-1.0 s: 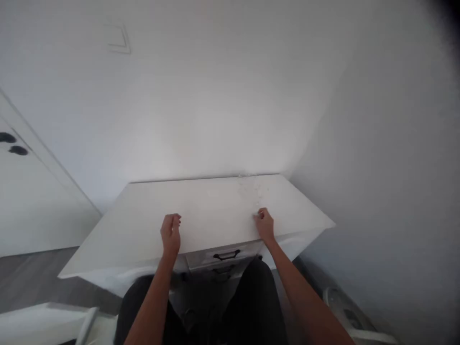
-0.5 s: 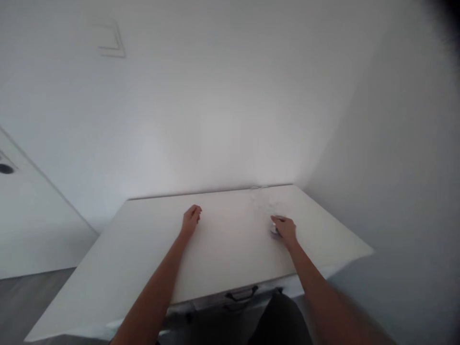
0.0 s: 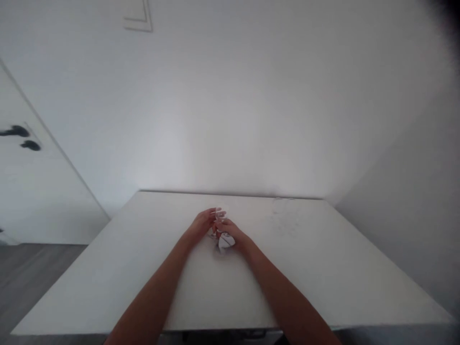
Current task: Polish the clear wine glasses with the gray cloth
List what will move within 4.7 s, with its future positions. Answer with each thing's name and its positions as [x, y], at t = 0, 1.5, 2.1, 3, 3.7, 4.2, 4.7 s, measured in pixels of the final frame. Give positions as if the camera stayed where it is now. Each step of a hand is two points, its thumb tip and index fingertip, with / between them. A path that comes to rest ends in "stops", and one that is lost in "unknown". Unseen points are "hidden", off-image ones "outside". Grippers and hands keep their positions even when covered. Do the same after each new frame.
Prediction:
gray cloth: [226, 241] [302, 253] [289, 233] [283, 232] [247, 230] [225, 230] [228, 231]
clear wine glass: [217, 224] [196, 203] stops
clear wine glass: hidden [274, 212] [274, 212] [268, 212] [236, 210] [212, 208] [209, 217]
clear wine glass: hidden [278, 203] [278, 203] [276, 202] [244, 200] [223, 199] [223, 203]
clear wine glass: hidden [290, 212] [290, 212] [283, 212] [248, 210] [227, 208] [226, 210]
clear wine glass: hidden [282, 224] [282, 224] [270, 224] [239, 222] [220, 221] [221, 223]
left hand: [208, 210]/[218, 209] [201, 210]/[194, 196] [211, 220]/[216, 218] [218, 220]/[222, 219] [204, 212]/[207, 215] [197, 211]/[199, 214] [198, 209]/[200, 212]
right hand: [213, 221]/[213, 229] [299, 239]/[300, 226] [278, 224]/[278, 214] [272, 227]/[267, 213] unknown

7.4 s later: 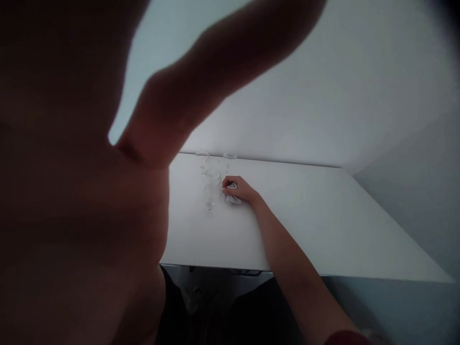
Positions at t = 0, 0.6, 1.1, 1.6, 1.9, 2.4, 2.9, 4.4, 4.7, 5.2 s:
gray cloth: [233, 196] [232, 196] [232, 194] [235, 194] [267, 172] [259, 162] [272, 169] [262, 173] [260, 177] [259, 178]
clear wine glass: [210, 197] [210, 197] [210, 197] [214, 196] [255, 183] [253, 168] [257, 175] [257, 174] [253, 178] [252, 178]
right hand: [222, 190]/[223, 187] [222, 190]/[223, 187] [224, 188]/[223, 187] [225, 183]/[225, 186] [273, 161]/[268, 167] [268, 156]/[264, 158] [279, 161]/[276, 162] [271, 163]/[269, 166] [265, 166]/[264, 169] [266, 166]/[259, 169]

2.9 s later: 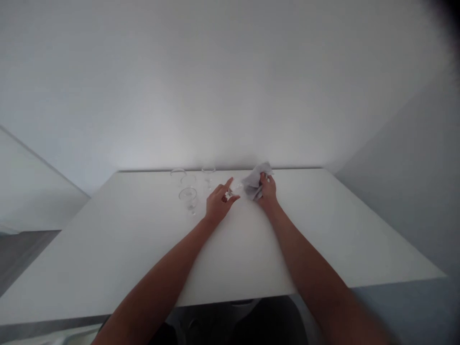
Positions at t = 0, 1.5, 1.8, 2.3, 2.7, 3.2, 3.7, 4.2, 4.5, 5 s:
gray cloth: [256, 180] [244, 186] [242, 191] [241, 192] [240, 187] [244, 185] [244, 188] [243, 190] [242, 188] [240, 187]
left hand: [239, 195]/[232, 178] [230, 191]/[230, 193] [215, 186]/[216, 195] [220, 190]/[219, 198] [220, 188]/[219, 193] [224, 185]/[219, 193] [227, 193]/[226, 202] [225, 190]/[225, 198] [227, 191]/[224, 198] [221, 190]/[222, 197]
right hand: [261, 171]/[259, 172] [251, 176]/[251, 178] [245, 179]/[245, 181] [247, 179]/[241, 182] [246, 179]/[239, 176] [246, 180]/[244, 179] [249, 177]/[245, 181] [252, 176]/[245, 179] [250, 179]/[245, 176] [248, 180]/[243, 177]

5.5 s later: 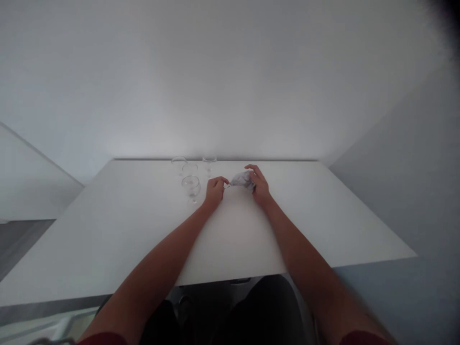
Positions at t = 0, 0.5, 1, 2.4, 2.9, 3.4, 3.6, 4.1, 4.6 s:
gray cloth: [244, 180] [242, 179] [252, 176] [248, 174] [246, 180] [256, 186] [253, 185] [244, 178] [244, 179]
clear wine glass: [239, 181] [237, 180] [247, 181] [245, 176] [244, 176] [251, 181] [249, 180] [243, 173] [243, 175]
left hand: [223, 182]/[228, 185] [222, 181]/[229, 182] [239, 188]/[239, 192] [242, 185]/[235, 195] [240, 185]/[236, 196] [241, 190]/[234, 199] [239, 191]/[231, 198] [238, 183]/[236, 191] [242, 188]/[244, 187]
right hand: [251, 170]/[247, 169] [248, 171]/[246, 170] [256, 168]/[257, 167] [244, 176]/[254, 162] [250, 176]/[249, 163] [272, 167]/[245, 165] [267, 167]/[241, 166] [244, 177]/[240, 165] [233, 184]/[237, 180]

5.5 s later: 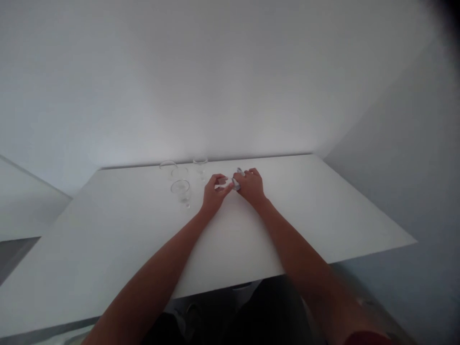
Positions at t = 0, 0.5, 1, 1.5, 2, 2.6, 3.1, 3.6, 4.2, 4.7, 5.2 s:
gray cloth: [238, 179] [239, 180] [237, 179] [238, 181] [237, 184] [235, 184] [255, 171] [253, 175] [256, 174] [239, 175] [259, 174]
clear wine glass: [224, 182] [226, 184] [224, 183] [223, 183] [224, 183] [224, 181] [223, 177] [228, 177] [225, 176] [229, 175] [261, 164]
left hand: [233, 184]/[225, 179] [236, 189]/[230, 176] [235, 187]/[228, 174] [235, 187]/[228, 175] [236, 187]/[231, 176] [235, 188]/[230, 175] [225, 181]/[217, 170] [228, 182]/[223, 174] [229, 183]/[221, 172] [232, 187]/[222, 169] [240, 204]/[220, 208]
right hand: [234, 181]/[234, 181] [235, 183]/[238, 182] [234, 181]/[236, 181] [229, 187]/[236, 186] [230, 188]/[232, 188] [230, 190]/[234, 191] [257, 162]/[252, 164] [253, 170]/[247, 178] [250, 168]/[249, 172] [242, 179]/[236, 176] [254, 172]/[254, 175]

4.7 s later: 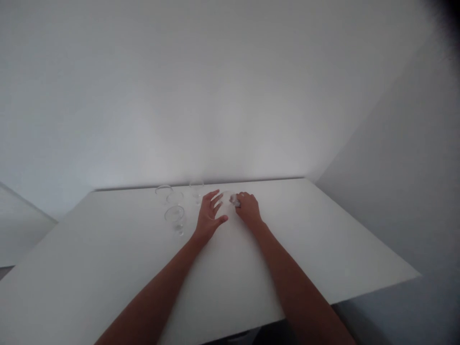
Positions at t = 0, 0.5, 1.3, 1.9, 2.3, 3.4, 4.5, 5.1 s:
gray cloth: [235, 199] [255, 198] [244, 205] [215, 195] [242, 210] [233, 203] [224, 205] [224, 208]
clear wine glass: [196, 191] [196, 191] [196, 191] [204, 195] [231, 198] [215, 199] [200, 197] [199, 197]
clear wine glass: [224, 201] [256, 189] [261, 187] stops
left hand: [227, 216]/[217, 195] [236, 234]/[215, 237] [228, 209]/[214, 220] [217, 203]/[212, 213] [218, 207]/[226, 206] [227, 208]/[219, 206] [215, 200]/[208, 203] [214, 201]/[206, 203]
right hand: [238, 204]/[233, 200] [250, 196]/[251, 199] [241, 204]/[245, 206] [205, 193]/[211, 196] [244, 192]/[242, 201] [240, 189]/[229, 188] [227, 205]/[228, 183] [233, 193]/[227, 193]

